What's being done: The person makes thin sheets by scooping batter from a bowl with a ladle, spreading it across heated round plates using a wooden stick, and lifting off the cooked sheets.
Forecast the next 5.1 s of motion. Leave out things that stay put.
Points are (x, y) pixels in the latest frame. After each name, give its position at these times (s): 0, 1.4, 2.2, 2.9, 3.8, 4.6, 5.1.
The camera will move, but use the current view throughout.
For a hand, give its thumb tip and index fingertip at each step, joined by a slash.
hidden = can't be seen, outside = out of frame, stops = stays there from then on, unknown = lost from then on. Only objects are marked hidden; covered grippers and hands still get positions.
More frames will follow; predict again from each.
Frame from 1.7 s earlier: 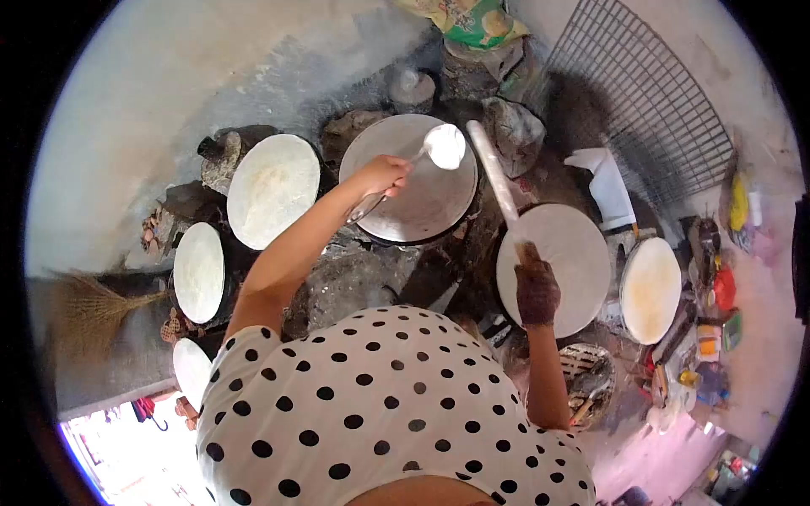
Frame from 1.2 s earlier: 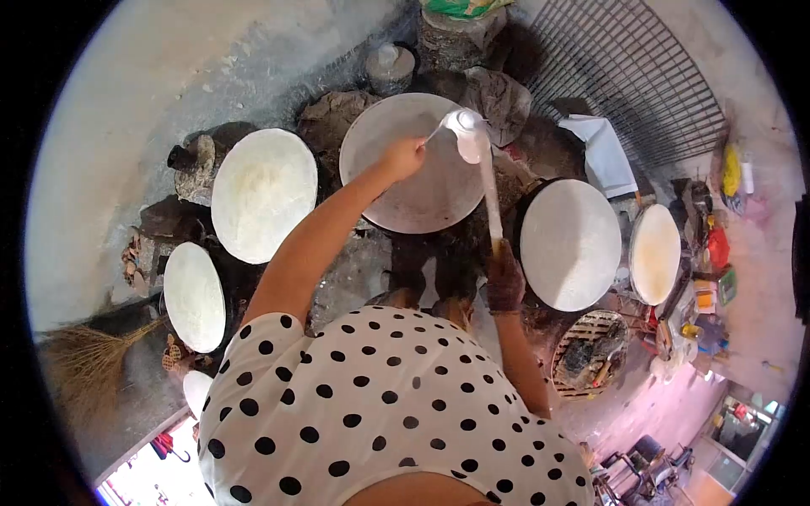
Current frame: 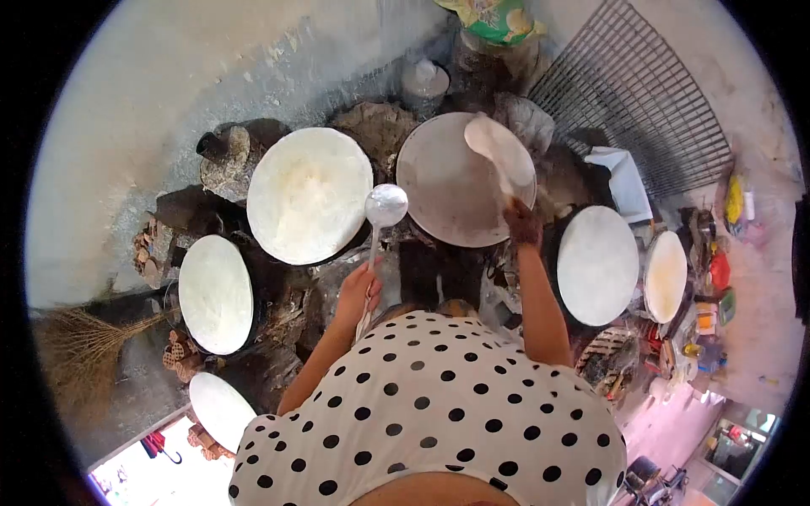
metal ladle: (376, 234) (388, 276) (394, 291) (388, 318) (352, 348) (404, 313) (412, 299)
flat wooden spreading stick: (504, 180) (489, 156) (466, 187) (517, 187) (482, 231) (464, 227) (525, 207)
left hand: (372, 272)/(381, 260) (392, 311)/(397, 298) (401, 322)/(406, 309) (393, 347)/(397, 332) (353, 376)/(361, 362) (401, 345)/(408, 331) (411, 334)/(417, 320)
right hand: (505, 212)/(512, 202) (511, 193)/(507, 180) (511, 199)/(504, 182) (528, 232)/(524, 223) (477, 279)/(479, 282) (494, 280)/(500, 276) (521, 248)/(525, 236)

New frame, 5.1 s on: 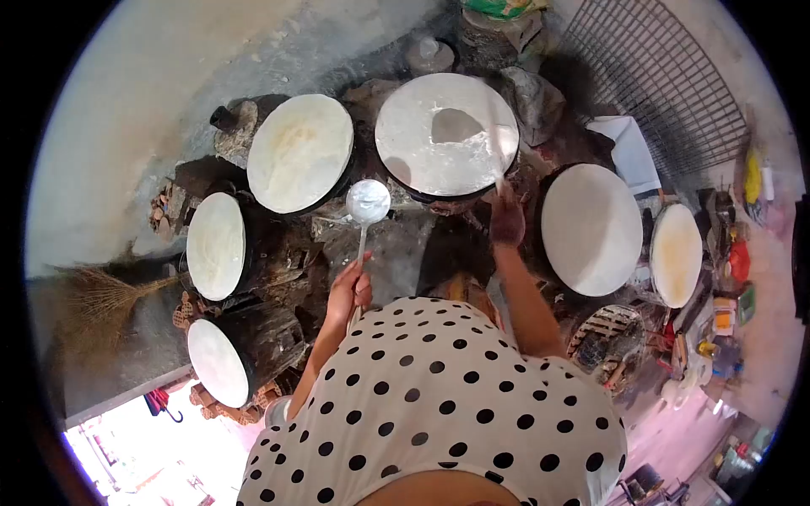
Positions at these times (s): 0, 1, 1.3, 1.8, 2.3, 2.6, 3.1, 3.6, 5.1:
metal ladle: (363, 231) (359, 242) (366, 239) (405, 160) (388, 169) (341, 248) (264, 288) (265, 261) (264, 308)
flat wooden spreading stick: (495, 152) (471, 137) (481, 131) (456, 166) (442, 176) (439, 232) (379, 190) (412, 228) (349, 94)
left hand: (359, 266)/(370, 255) (353, 278)/(365, 267) (360, 269)/(370, 259) (413, 170)/(417, 176) (377, 193)/(392, 184) (329, 277)/(344, 267) (265, 332)/(274, 315) (268, 293)/(277, 278) (278, 328)/(279, 314)
right hand: (491, 194)/(498, 183) (484, 180)/(487, 169) (493, 174)/(499, 161) (470, 223)/(470, 208) (470, 211)/(468, 197) (479, 271)/(490, 266) (413, 228)/(421, 214) (439, 215)/(444, 206) (349, 130)/(359, 130)

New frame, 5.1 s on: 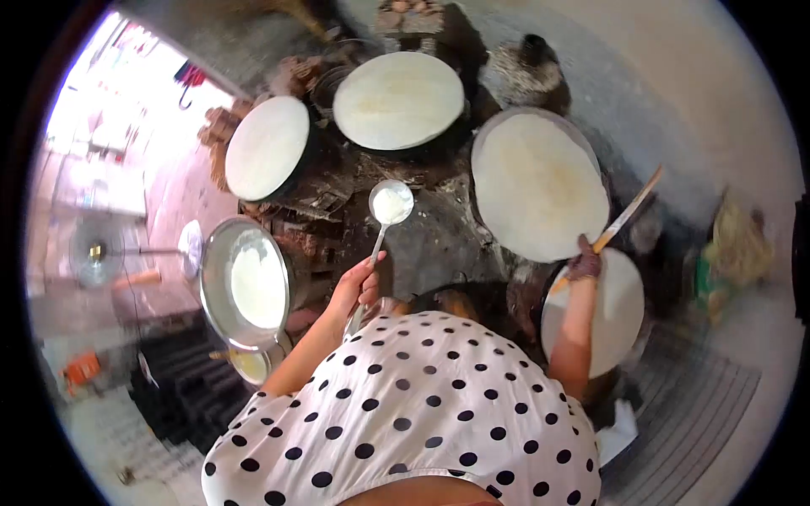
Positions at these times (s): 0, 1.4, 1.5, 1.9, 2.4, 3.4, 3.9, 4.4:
metal ladle: (381, 235) (431, 431) (405, 426) (242, 345) (227, 278) (201, 306) (113, 339) (225, 259)
flat wooden spreading stick: (616, 225) (558, 494) (555, 491) (312, 314) (245, 276) (229, 304) (139, 290) (290, 264)
thin round cooked sheet: (540, 187) outside stops
left hand: (370, 266)/(383, 255) (406, 438)/(421, 438) (380, 435)/(397, 436) (244, 366)/(251, 356) (230, 284)/(234, 286) (205, 317)/(209, 308) (121, 352)/(122, 339) (223, 279)/(233, 270)
right hand: (583, 235)/(584, 243) (529, 504)/(532, 503) (526, 492)/(531, 490) (338, 364)/(342, 354) (246, 282)/(251, 274) (251, 317)/(243, 308) (166, 298)/(161, 293) (328, 311)/(323, 290)

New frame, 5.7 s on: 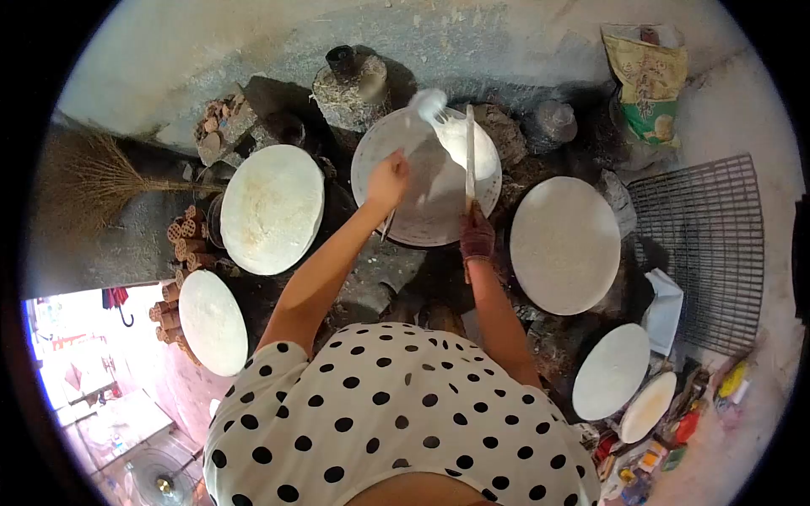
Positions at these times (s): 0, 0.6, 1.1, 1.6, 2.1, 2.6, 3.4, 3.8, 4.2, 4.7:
metal ladle: (409, 137) (302, 225) (306, 244) (319, 261) (324, 271) (329, 279) (331, 284) (334, 312) (332, 321) (304, 347)
flat wooden spreading stick: (470, 177) (477, 193) (484, 172) (479, 157) (459, 158) (424, 166) (422, 183) (432, 195) (440, 211) (403, 219)
left hand: (404, 164)/(405, 158) (298, 257)/(310, 243) (302, 273)/(314, 262) (315, 289)/(327, 278) (322, 302)/(333, 289) (329, 305)/(338, 293) (333, 308)/(342, 297) (339, 333)/(345, 321) (336, 343)/(344, 333) (306, 369)/(313, 359)
right hand: (466, 214)/(472, 203) (455, 233)/(465, 225) (484, 207)/(483, 201) (479, 191)/(482, 184) (471, 189)/(480, 179) (451, 200)/(454, 181) (475, 200)/(467, 184) (490, 197)/(476, 184) (496, 221)/(486, 203) (400, 260)/(410, 262)

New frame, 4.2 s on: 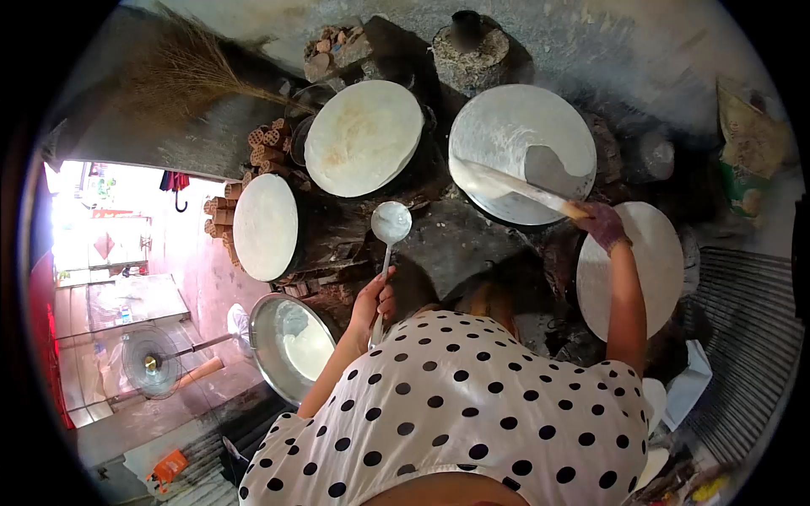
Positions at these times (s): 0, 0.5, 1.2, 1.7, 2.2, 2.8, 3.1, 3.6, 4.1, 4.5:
metal ladle: (387, 254) (348, 271) (339, 273) (377, 261) (405, 252) (400, 251) (413, 249) (482, 178) (444, 186) (338, 275)
flat wooden spreading stick: (526, 191) (489, 186) (525, 216) (550, 212) (570, 194) (517, 179) (553, 193) (555, 220) (499, 203) (538, 251)
left hand: (383, 277)/(394, 270) (341, 293)/(352, 286) (332, 296)/(344, 286) (366, 283)/(379, 276) (390, 274)/(405, 267) (385, 276)/(400, 269) (398, 268)/(414, 263) (481, 191)/(485, 189) (428, 201)/(446, 199) (324, 289)/(339, 286)
right hand: (576, 220)/(572, 200) (473, 223)/(481, 230) (509, 250)/(500, 258) (544, 254)/(537, 264) (567, 226)/(558, 237) (523, 224)/(528, 216) (554, 236)/(558, 229) (540, 257)/(552, 248) (510, 240)/(512, 226) (511, 279)/(525, 282)

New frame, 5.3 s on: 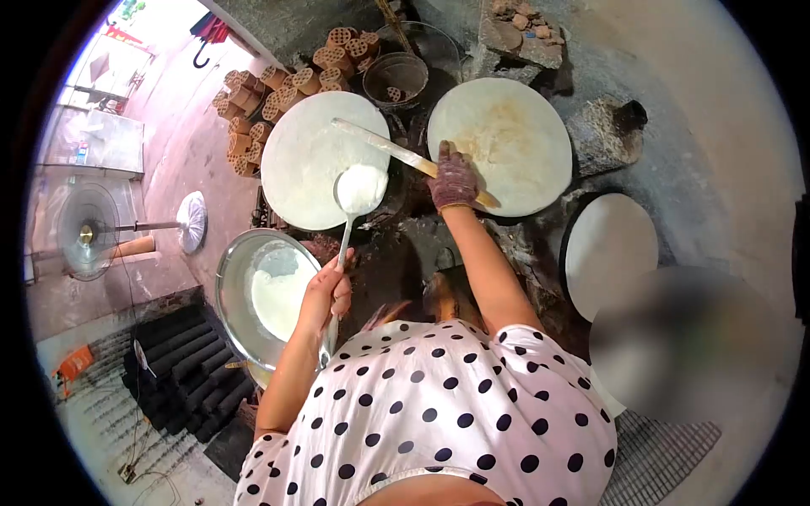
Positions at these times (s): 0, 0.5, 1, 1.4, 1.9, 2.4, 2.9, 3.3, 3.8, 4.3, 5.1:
metal ladle: (347, 231) (359, 246) (538, 426) (561, 466) (563, 471) (531, 382) (544, 156) (534, 118) (449, 107) (417, 188) (402, 227)
flat wooden spreading stick: (408, 157) (642, 178) outside outside (538, 502) (595, 425) (579, 221) (570, 203) (545, 182) (531, 151) (541, 147)
thin round cooked sheet: (500, 145) (597, 144) outside outside outside outside outside outside hidden hidden hidden
left hand: (339, 266)/(349, 252) (345, 298)/(358, 274) (514, 428)/(522, 427) (546, 469)/(551, 468) (549, 479)/(553, 472) (513, 396)/(521, 385) (539, 163)/(536, 168) (519, 129)/(526, 119) (433, 138)/(436, 124) (408, 221)/(418, 208) (401, 260)/(407, 244)
right hand: (432, 176)/(447, 143) (613, 176)/(625, 177) outside outside outside (587, 428)/(580, 422) (572, 278)/(588, 261) (554, 249)/(568, 239) (527, 208)/(537, 206) (520, 175)/(532, 168) (543, 175)/(552, 169)

